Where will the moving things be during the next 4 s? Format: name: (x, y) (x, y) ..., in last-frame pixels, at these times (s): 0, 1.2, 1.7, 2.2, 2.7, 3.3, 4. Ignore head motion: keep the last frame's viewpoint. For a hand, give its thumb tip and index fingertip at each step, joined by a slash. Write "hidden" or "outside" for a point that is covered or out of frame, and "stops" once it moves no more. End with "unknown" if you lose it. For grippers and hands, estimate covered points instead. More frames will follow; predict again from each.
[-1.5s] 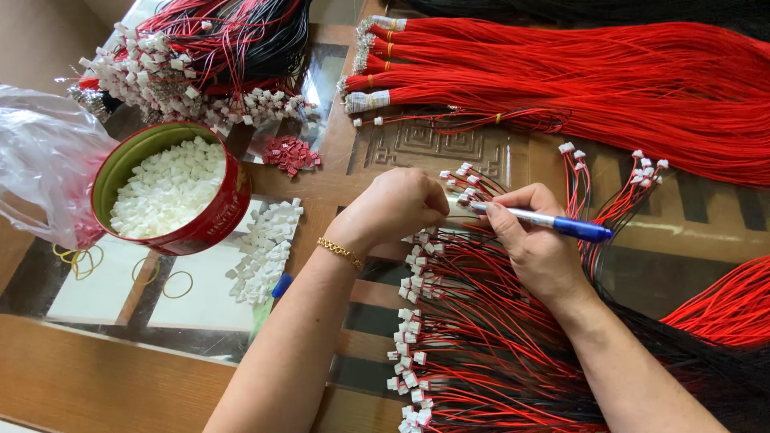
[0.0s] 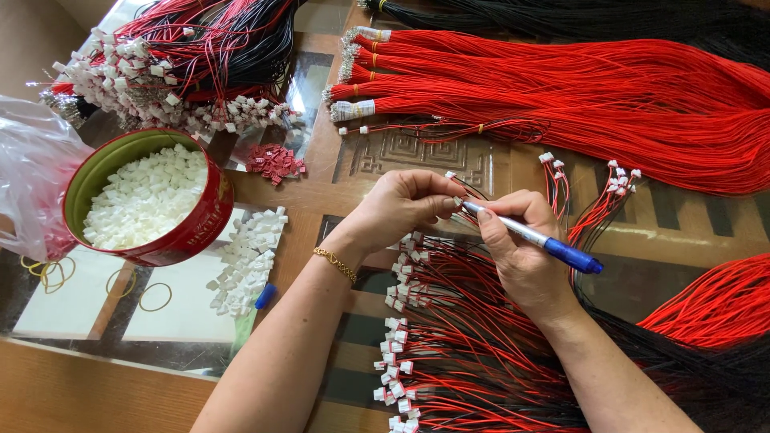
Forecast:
blue and silver marker pen: (532, 236) (516, 227) (541, 224) (541, 228) (541, 232) (541, 232) (553, 236)
left hand: (458, 206)/(462, 192) (423, 243)/(421, 237) (458, 204)/(462, 192) (454, 206)/(460, 194) (458, 206)/(462, 195) (460, 208)/(464, 196) (454, 204)/(456, 189)
right hand: (479, 213)/(487, 213) (456, 220)/(464, 216) (491, 204)/(499, 204) (494, 212)/(501, 213) (490, 213)/(499, 214) (486, 212)/(495, 214) (507, 210)/(515, 214)

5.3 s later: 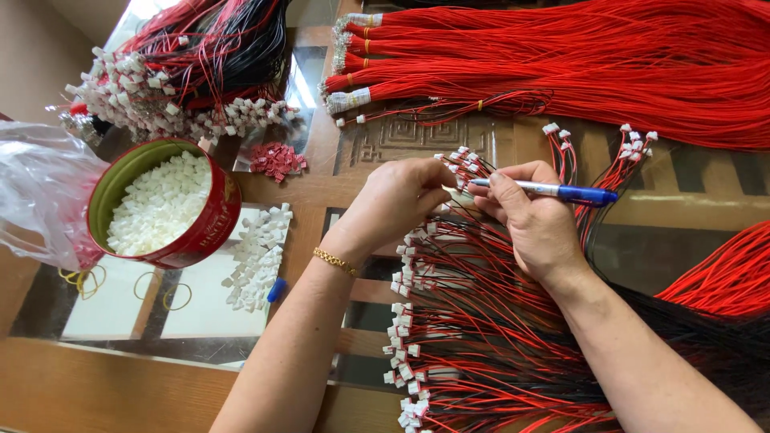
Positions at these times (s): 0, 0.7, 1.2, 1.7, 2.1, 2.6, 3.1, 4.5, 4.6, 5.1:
blue and silver marker pen: (544, 189) (558, 182) (561, 186) (554, 199) (552, 207) (550, 208) (549, 207) (527, 197) (530, 197) (532, 210)
red-black wire with white connector: hidden hidden (483, 203) (471, 190) (474, 186) (475, 186) (474, 187) hidden hidden hidden
red-black wire with white connector: hidden hidden hidden hidden hidden hidden hidden (424, 220) (429, 192) (450, 179)
left hand: (445, 202)/(448, 191) (452, 215)/(448, 215) (473, 195)/(478, 186) (461, 190)/(471, 176) (464, 187)/(473, 175) (466, 187)/(474, 175) (467, 186)/(473, 175) (413, 222)/(411, 216) (423, 195)/(426, 192) (448, 186)/(454, 171)
right hand: (494, 175)/(500, 173) (510, 174)/(517, 172) (509, 174)/(520, 172) (490, 183)/(500, 184) (496, 195)/(506, 195) (492, 194)/(503, 193) (493, 194)/(502, 194) (467, 192)/(475, 191) (464, 190)/(475, 190) (479, 190)/(490, 192)

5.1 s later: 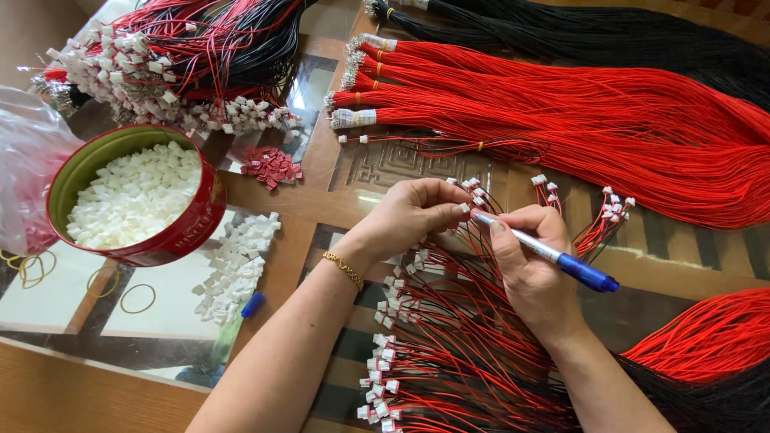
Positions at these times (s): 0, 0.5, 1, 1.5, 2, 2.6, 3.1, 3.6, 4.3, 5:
blue and silver marker pen: (545, 250) (543, 250) (543, 252) (543, 251) (529, 242) (543, 235) (541, 248) (540, 249) (536, 248) (524, 239)
red-black wire with white connector: (464, 208) (469, 212) (469, 214) (470, 214) (458, 192) hidden hidden hidden hidden hidden
left hand: (462, 215)/(467, 201) (468, 217)/(469, 207) (467, 219)/(471, 208) (468, 221)/(471, 208) (450, 205)/(455, 183) (455, 222)/(458, 211) (460, 221)/(469, 204) (464, 225)/(469, 207) (465, 228)/(471, 210) (423, 218)/(422, 212)
right hand: (495, 224)/(504, 227) (490, 226)/(500, 230) (492, 226)/(499, 229) (492, 226)/(500, 230) (476, 234)/(485, 231) (495, 221)/(501, 220) (489, 226)/(497, 228) (486, 226)/(495, 227) (484, 227)/(492, 227) (468, 226)/(472, 223)

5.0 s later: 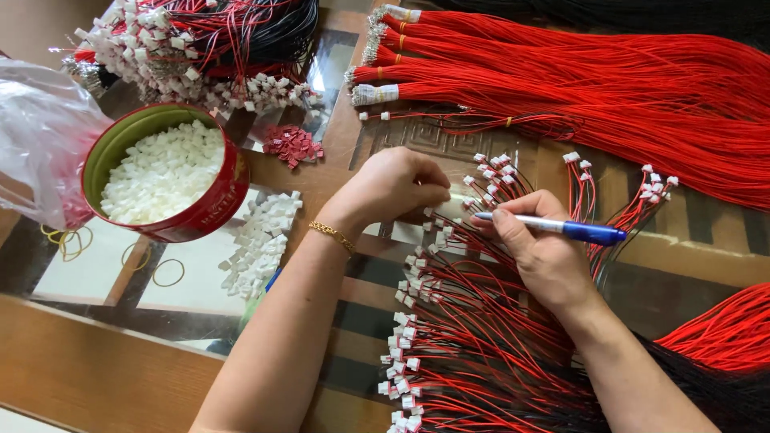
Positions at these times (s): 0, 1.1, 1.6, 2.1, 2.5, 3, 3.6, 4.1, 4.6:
blue and silver marker pen: (550, 225) (557, 209) (594, 211) (575, 220) (572, 218) (572, 221) (543, 220) (556, 210) (569, 216)
red-black wire with white connector: hidden (429, 232) (500, 178) (491, 184) (492, 186) (493, 187) (479, 169) hidden hidden
left hand: (443, 203)/(442, 197) (420, 234)/(421, 230) (484, 184)/(486, 169) (483, 188)/(490, 171) (483, 192)/(490, 175) (485, 191)/(491, 176) (473, 178)/(476, 157) (448, 229)/(453, 230) (477, 216)/(478, 202)
right hand: (490, 211)/(494, 209) (508, 195)/(512, 192) (537, 175)/(542, 180) (519, 197)/(530, 197) (517, 198)/(526, 197) (519, 198)/(527, 198) (484, 208)/(492, 205) (505, 192)/(510, 193) (518, 192)/(521, 196)

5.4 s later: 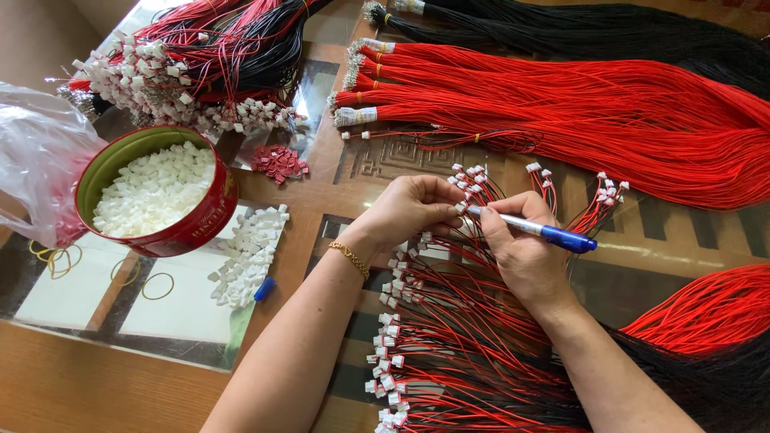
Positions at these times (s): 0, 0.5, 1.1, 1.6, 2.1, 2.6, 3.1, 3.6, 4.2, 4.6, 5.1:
blue and silver marker pen: (532, 227) (531, 227) (530, 227) (520, 229) (533, 218) (532, 226) (531, 229) (532, 230) (540, 231) (524, 224) (543, 216)
left hand: (454, 211)/(458, 195) (457, 213)/(461, 200) (458, 212)/(462, 200) (450, 200)/(455, 186) (442, 215)/(450, 189) (458, 214)/(463, 182) (455, 213)/(457, 176) (461, 215)/(461, 176) (461, 214)/(460, 175) (437, 190)/(445, 171) (445, 211)/(443, 206)
right hand: (483, 214)/(491, 213) (480, 213)/(488, 212) (477, 214)/(486, 212) (469, 220)/(475, 217) (485, 206)/(491, 207) (478, 213)/(487, 212) (482, 217)/(490, 215) (481, 218)/(489, 216) (487, 213)/(494, 216) (473, 217)/(478, 214) (495, 198)/(499, 196)

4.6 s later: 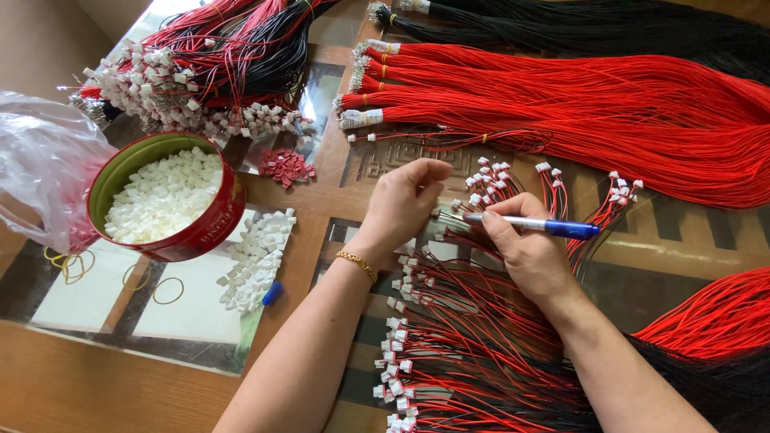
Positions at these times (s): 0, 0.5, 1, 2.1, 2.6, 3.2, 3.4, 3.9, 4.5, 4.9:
blue and silver marker pen: (532, 224) (551, 215) (546, 231) (547, 234) (555, 235) (536, 218) (546, 217) (546, 233) stops
red-black wire with white connector: hidden (456, 207) (471, 202) (476, 205) (476, 203) hidden hidden hidden hidden hidden
red-black wire with white connector: hidden hidden hidden hidden hidden (449, 227) (461, 215) (471, 204) stops
left hand: (442, 189)/(451, 170) (450, 211)/(449, 205) (469, 206)/(475, 180) (468, 209)/(472, 197) (468, 207)/(469, 197) (446, 237)/(444, 226) (458, 224)/(459, 217) (470, 217)/(471, 198) stops
right hand: (479, 217)/(484, 214) (501, 197)/(506, 195) (494, 212)/(500, 210) (496, 217)/(502, 217) (505, 214)/(510, 216) (487, 207)/(492, 205) (498, 203)/(502, 202) (495, 219)/(503, 217) stops

